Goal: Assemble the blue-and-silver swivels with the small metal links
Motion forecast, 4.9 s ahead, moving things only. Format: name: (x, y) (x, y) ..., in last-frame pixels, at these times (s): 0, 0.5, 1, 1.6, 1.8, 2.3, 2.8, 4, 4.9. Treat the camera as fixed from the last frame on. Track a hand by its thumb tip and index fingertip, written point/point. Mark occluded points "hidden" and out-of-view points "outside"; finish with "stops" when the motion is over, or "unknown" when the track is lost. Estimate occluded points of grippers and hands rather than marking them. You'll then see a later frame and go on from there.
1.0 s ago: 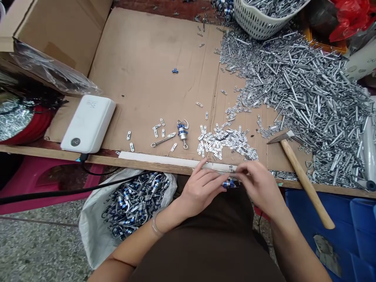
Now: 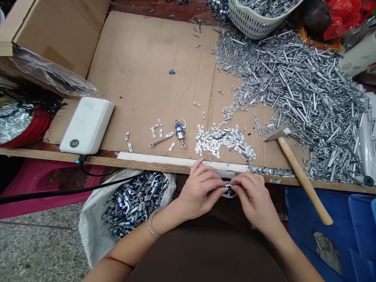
wooden-handled hammer: (298, 172) (298, 172) (298, 172) (298, 171) (301, 176) (273, 212) (310, 178) (302, 167) (302, 167)
blue-and-silver swivel: (229, 190) (228, 183) (228, 183) (229, 183) (229, 183) (227, 183) (229, 181) hidden hidden
blue-and-silver swivel: (180, 132) (180, 132) (180, 132) (180, 132) (180, 132) (180, 132) (180, 132) (204, 164) (227, 204)
left hand: (225, 188)/(225, 186) (224, 185)/(225, 175) (225, 185)/(224, 182) (225, 184)/(224, 182) (225, 184)/(224, 182) (225, 185)/(224, 182) (222, 183)/(224, 181) (202, 171)/(203, 162) (220, 206)/(231, 203)
right hand: (235, 185)/(231, 186) (237, 160)/(239, 159) (238, 170)/(234, 172) (269, 147)/(277, 139) (281, 149)/(284, 145) (245, 193)/(238, 175) (288, 149)/(293, 136) (204, 174)/(212, 176) (231, 207)/(228, 213)

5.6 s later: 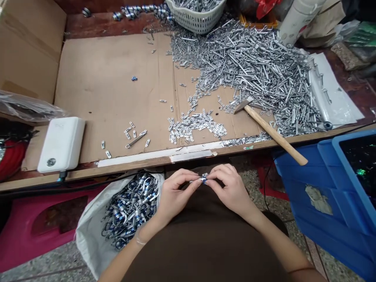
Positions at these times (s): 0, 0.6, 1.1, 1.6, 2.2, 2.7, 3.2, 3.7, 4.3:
blue-and-silver swivel: (203, 179) (212, 190) (211, 186) (205, 172) (199, 165) (197, 166) (196, 161) stops
left hand: (200, 182)/(200, 181) (207, 191)/(205, 191) (209, 186)/(208, 187) (202, 173)/(202, 174) (199, 167)/(201, 168) (196, 170)/(199, 161) (196, 164)/(197, 157) stops
right hand: (208, 180)/(207, 183) (216, 189)/(212, 192) (216, 184)/(214, 187) (213, 174)/(212, 172) (208, 166)/(205, 167) (205, 161)/(204, 164) (203, 155)/(203, 159) stops

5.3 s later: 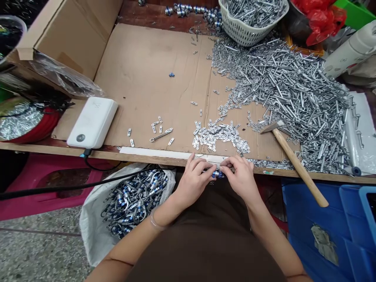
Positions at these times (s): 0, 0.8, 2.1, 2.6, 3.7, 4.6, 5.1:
wooden-handled hammer: (294, 160) (294, 160) (294, 160) (294, 160) (296, 160) (274, 185) (288, 159)
left hand: (213, 175)/(219, 167) (214, 175)/(218, 167) (214, 175)/(217, 171) (214, 174)/(216, 171) (214, 175)/(215, 172) (214, 175)/(215, 173) (213, 177)/(220, 175)
right hand: (222, 166)/(222, 168) (222, 166)/(223, 168) (245, 150)/(244, 150) (227, 141)/(226, 141) (276, 143)/(292, 137) (258, 165)/(256, 150) (233, 138)/(232, 136)

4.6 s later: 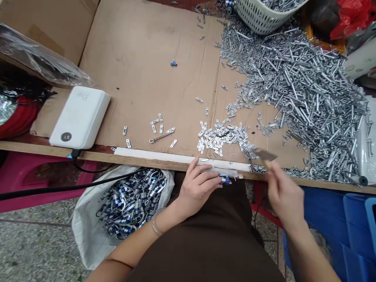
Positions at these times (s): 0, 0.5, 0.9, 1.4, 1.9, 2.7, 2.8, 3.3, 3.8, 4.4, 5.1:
wooden-handled hammer: (283, 196) (297, 167) stops
blue-and-silver swivel: (226, 180) (226, 182) (226, 180) (225, 185) (221, 200) (222, 182) stops
left hand: (220, 183)/(222, 181) (220, 186)/(228, 185) (220, 184)/(226, 178) (220, 190)/(225, 188) (220, 199)/(220, 198) (219, 183)/(223, 175) (219, 182)/(223, 174) (219, 181)/(223, 174) (220, 181)/(223, 174) (219, 181)/(223, 173) (221, 182)/(220, 180)
right hand: (268, 174)/(266, 157) (242, 143)/(240, 140) (237, 145)/(235, 145) (230, 195)/(228, 196) (230, 201)/(224, 198) (229, 175)/(228, 177) (228, 174)/(229, 176) (236, 163)/(235, 164) (240, 155)/(240, 154) (233, 170)/(231, 173) (234, 168)/(228, 169)

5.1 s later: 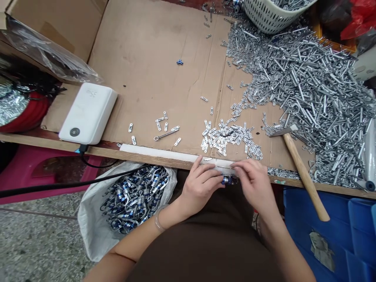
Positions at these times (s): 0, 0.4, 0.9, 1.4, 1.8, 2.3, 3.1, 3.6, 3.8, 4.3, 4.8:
wooden-handled hammer: (301, 169) (303, 168) (277, 215) (311, 180) (305, 172) stops
left hand: (224, 182)/(223, 180) (223, 182)/(224, 179) (224, 181)/(224, 180) (224, 182)/(226, 181) (223, 183)/(228, 183) (224, 184)/(228, 173) (226, 183)/(227, 185) (221, 180)/(225, 173) (221, 179)/(225, 173) (223, 180)/(224, 180) (222, 180)/(226, 177)
right hand: (237, 168)/(232, 169) (285, 143)/(291, 140) (248, 196)/(240, 178) (295, 151)/(302, 140) (243, 144)/(240, 143) (234, 182)/(235, 179) (234, 183)/(232, 182) (231, 171)/(233, 169) (245, 151)/(250, 150) (233, 176)/(222, 171) (229, 172)/(232, 171)

